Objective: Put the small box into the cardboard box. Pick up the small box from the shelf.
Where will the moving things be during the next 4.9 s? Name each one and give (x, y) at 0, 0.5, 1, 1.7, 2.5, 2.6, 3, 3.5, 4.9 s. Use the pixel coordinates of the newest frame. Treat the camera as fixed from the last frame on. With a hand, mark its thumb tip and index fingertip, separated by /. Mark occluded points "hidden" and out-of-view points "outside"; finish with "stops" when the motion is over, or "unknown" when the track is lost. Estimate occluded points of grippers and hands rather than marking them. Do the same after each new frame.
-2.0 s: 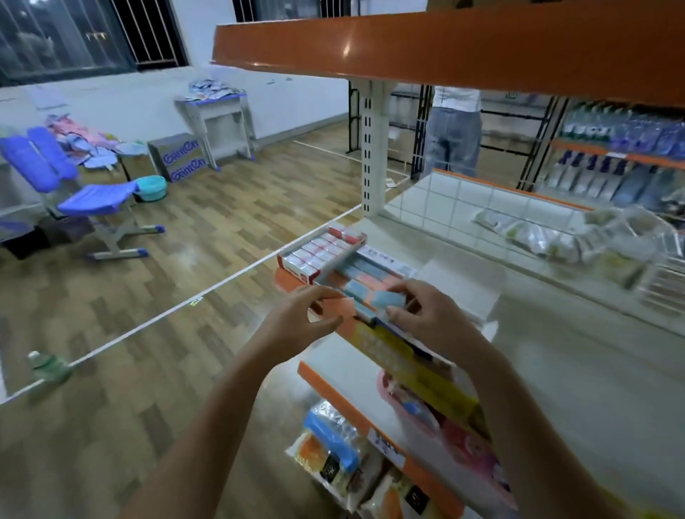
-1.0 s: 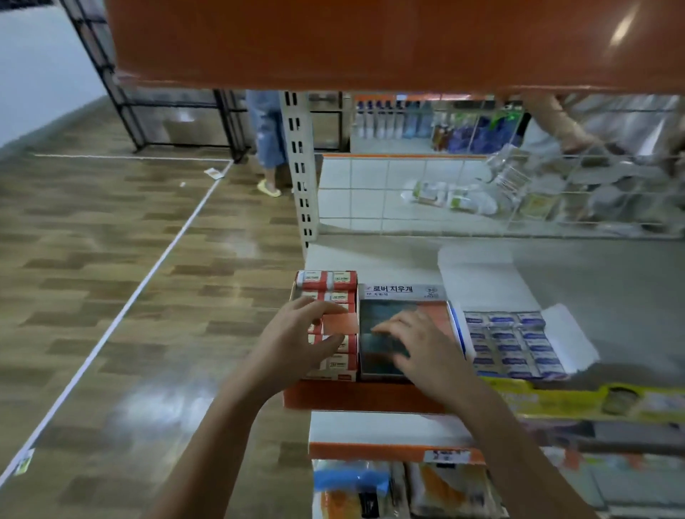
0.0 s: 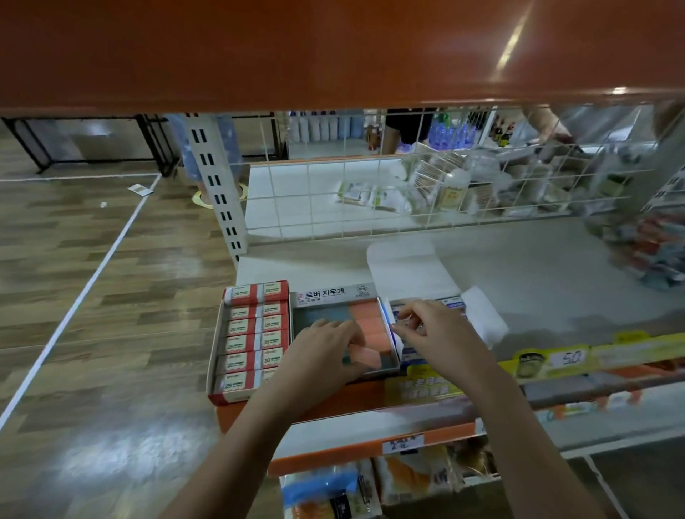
pink eraser: (365, 356) (380, 361) (384, 361) stops
small white and blue eraser box: hidden hidden hidden hidden hidden hidden outside (680, 241) (385, 308)
small white and blue eraser box: hidden hidden hidden hidden hidden hidden outside outside (416, 315)
left hand: (374, 357)/(369, 336) (380, 352)/(381, 343) (382, 344)/(382, 340) (660, 320)/(638, 298) outside outside outside (677, 244)/(670, 233) (382, 315)/(372, 302)
right hand: (390, 320)/(396, 312) (390, 322)/(392, 322) (392, 321)/(393, 324) (666, 333)/(667, 306) outside outside outside outside (407, 313)/(404, 306)

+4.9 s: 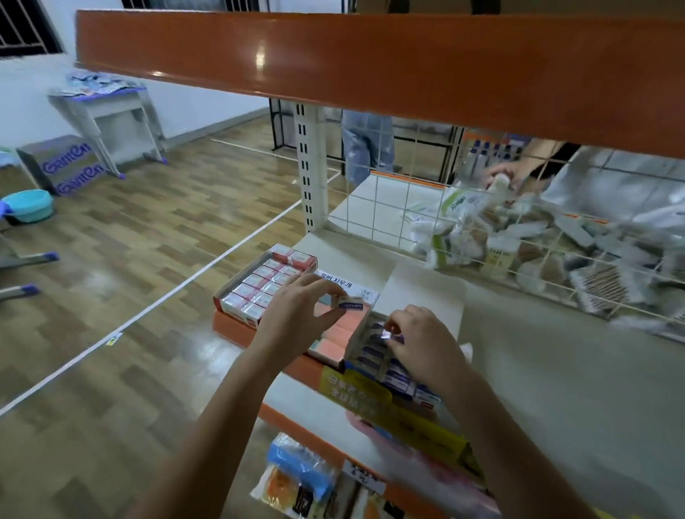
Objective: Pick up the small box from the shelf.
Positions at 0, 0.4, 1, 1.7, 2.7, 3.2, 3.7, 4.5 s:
small white and blue eraser box: (350, 304) (367, 309) hidden hidden hidden hidden hidden hidden
left hand: (343, 307)/(342, 293) (360, 312)/(363, 298) (413, 344)/(417, 336) (503, 360)/(510, 342) outside outside outside outside
right hand: (383, 329)/(387, 323) (382, 337)/(384, 326) (468, 354)/(480, 339) (513, 372)/(532, 350) outside outside outside outside

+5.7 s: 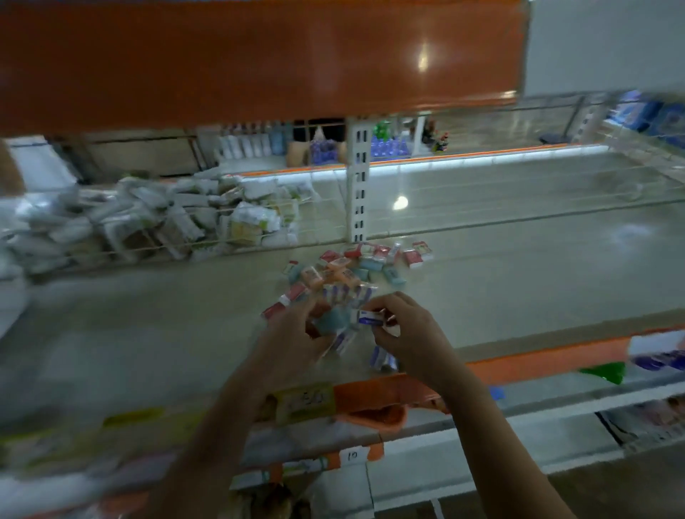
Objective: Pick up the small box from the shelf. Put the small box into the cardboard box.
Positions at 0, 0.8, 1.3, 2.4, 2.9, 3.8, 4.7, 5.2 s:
light blue eraser: (331, 320) outside outside outside outside hidden hidden hidden
small white and blue eraser box: (370, 318) outside outside hidden hidden hidden hidden hidden
small white and blue eraser box: hidden hidden hidden hidden hidden hidden (406, 348) (413, 315)
left hand: (337, 335)/(333, 304) outside outside outside outside outside/(6, 369) (333, 278)/(335, 277) (353, 276)/(351, 263)
right hand: (370, 326)/(363, 311) outside outside outside outside (17, 391)/(53, 365) (402, 342)/(415, 322) (412, 307)/(406, 297)

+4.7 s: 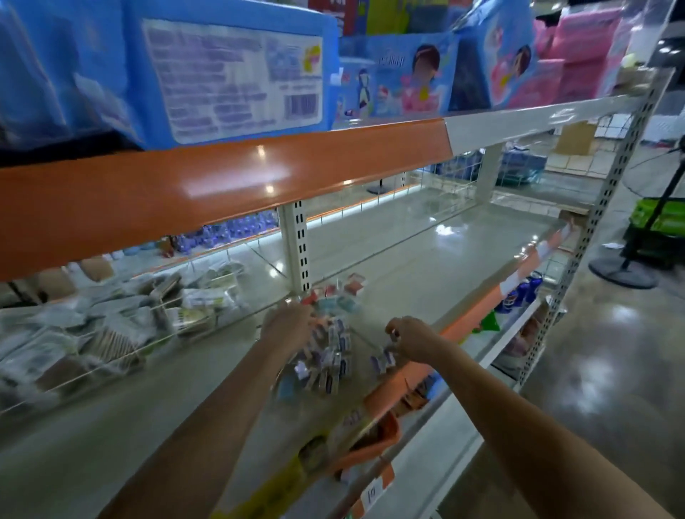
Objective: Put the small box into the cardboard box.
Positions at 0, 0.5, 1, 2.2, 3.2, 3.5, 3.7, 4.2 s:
pink eraser: hidden (322, 310) (338, 318) hidden hidden hidden hidden hidden
small white and blue eraser box: (392, 348) (386, 321) (362, 314) outside outside hidden hidden hidden
left hand: (316, 318)/(313, 317) (324, 313)/(316, 305) (314, 324)/(323, 328) outside unknown
right hand: (388, 343)/(387, 327) (383, 314)/(375, 310) (362, 328)/(349, 312) outside outside outside outside outside

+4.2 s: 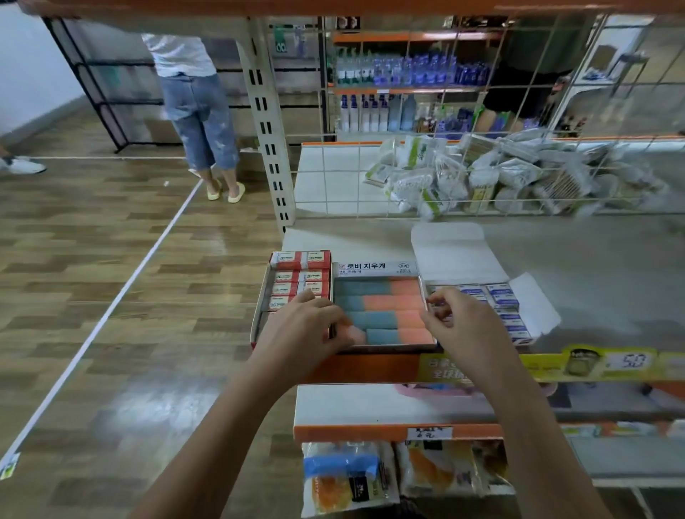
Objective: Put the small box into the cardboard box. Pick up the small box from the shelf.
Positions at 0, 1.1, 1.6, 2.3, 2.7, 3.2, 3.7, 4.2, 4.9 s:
small white and blue eraser box: hidden hidden hidden outside outside outside (521, 331) (427, 312) (454, 283)
small white and blue eraser box: hidden hidden hidden outside outside outside (592, 316) (483, 302) (478, 309)
left hand: (360, 330)/(352, 317) outside outside outside outside outside (523, 342)/(516, 321) (426, 319)/(422, 301) (454, 288)/(449, 272)
right hand: (419, 308)/(425, 298) (677, 319)/(674, 292) outside outside outside outside (589, 325)/(576, 315) (481, 302)/(464, 296) (469, 309)/(462, 296)

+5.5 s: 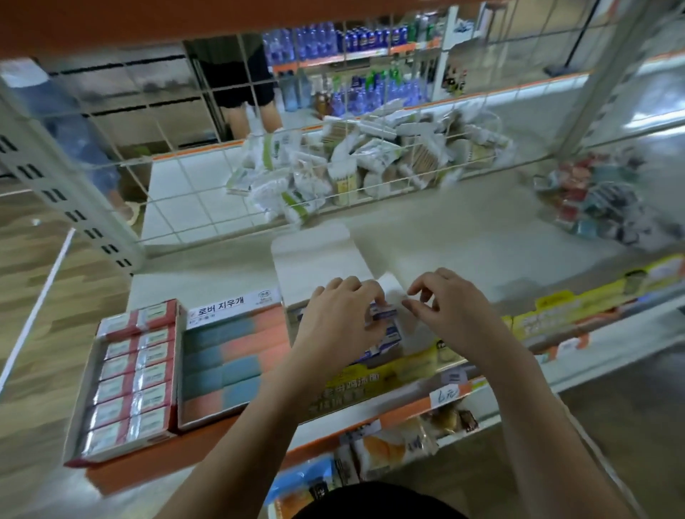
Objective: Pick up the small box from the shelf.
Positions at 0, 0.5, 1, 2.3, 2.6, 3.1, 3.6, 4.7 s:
light blue eraser: hidden hidden hidden (577, 225) (577, 225) (574, 227) (581, 225) (641, 288)
small red and white eraser box: (648, 158) (648, 158) (648, 158) (648, 158) (648, 158) (630, 153) (651, 152) (651, 260)
left hand: (384, 314)/(384, 295) (380, 310)/(372, 292) (386, 294)/(380, 287) (598, 224)/(578, 207) (594, 217)/(575, 201) (589, 224)/(567, 208) (594, 228)/(577, 212) (648, 310)/(663, 276)
right hand: (404, 298)/(408, 292) (406, 302)/(412, 305) (422, 293)/(430, 300) outside/(678, 202) (657, 169)/(654, 169) (632, 157)/(639, 147) (656, 156)/(656, 149) (649, 241)/(658, 260)

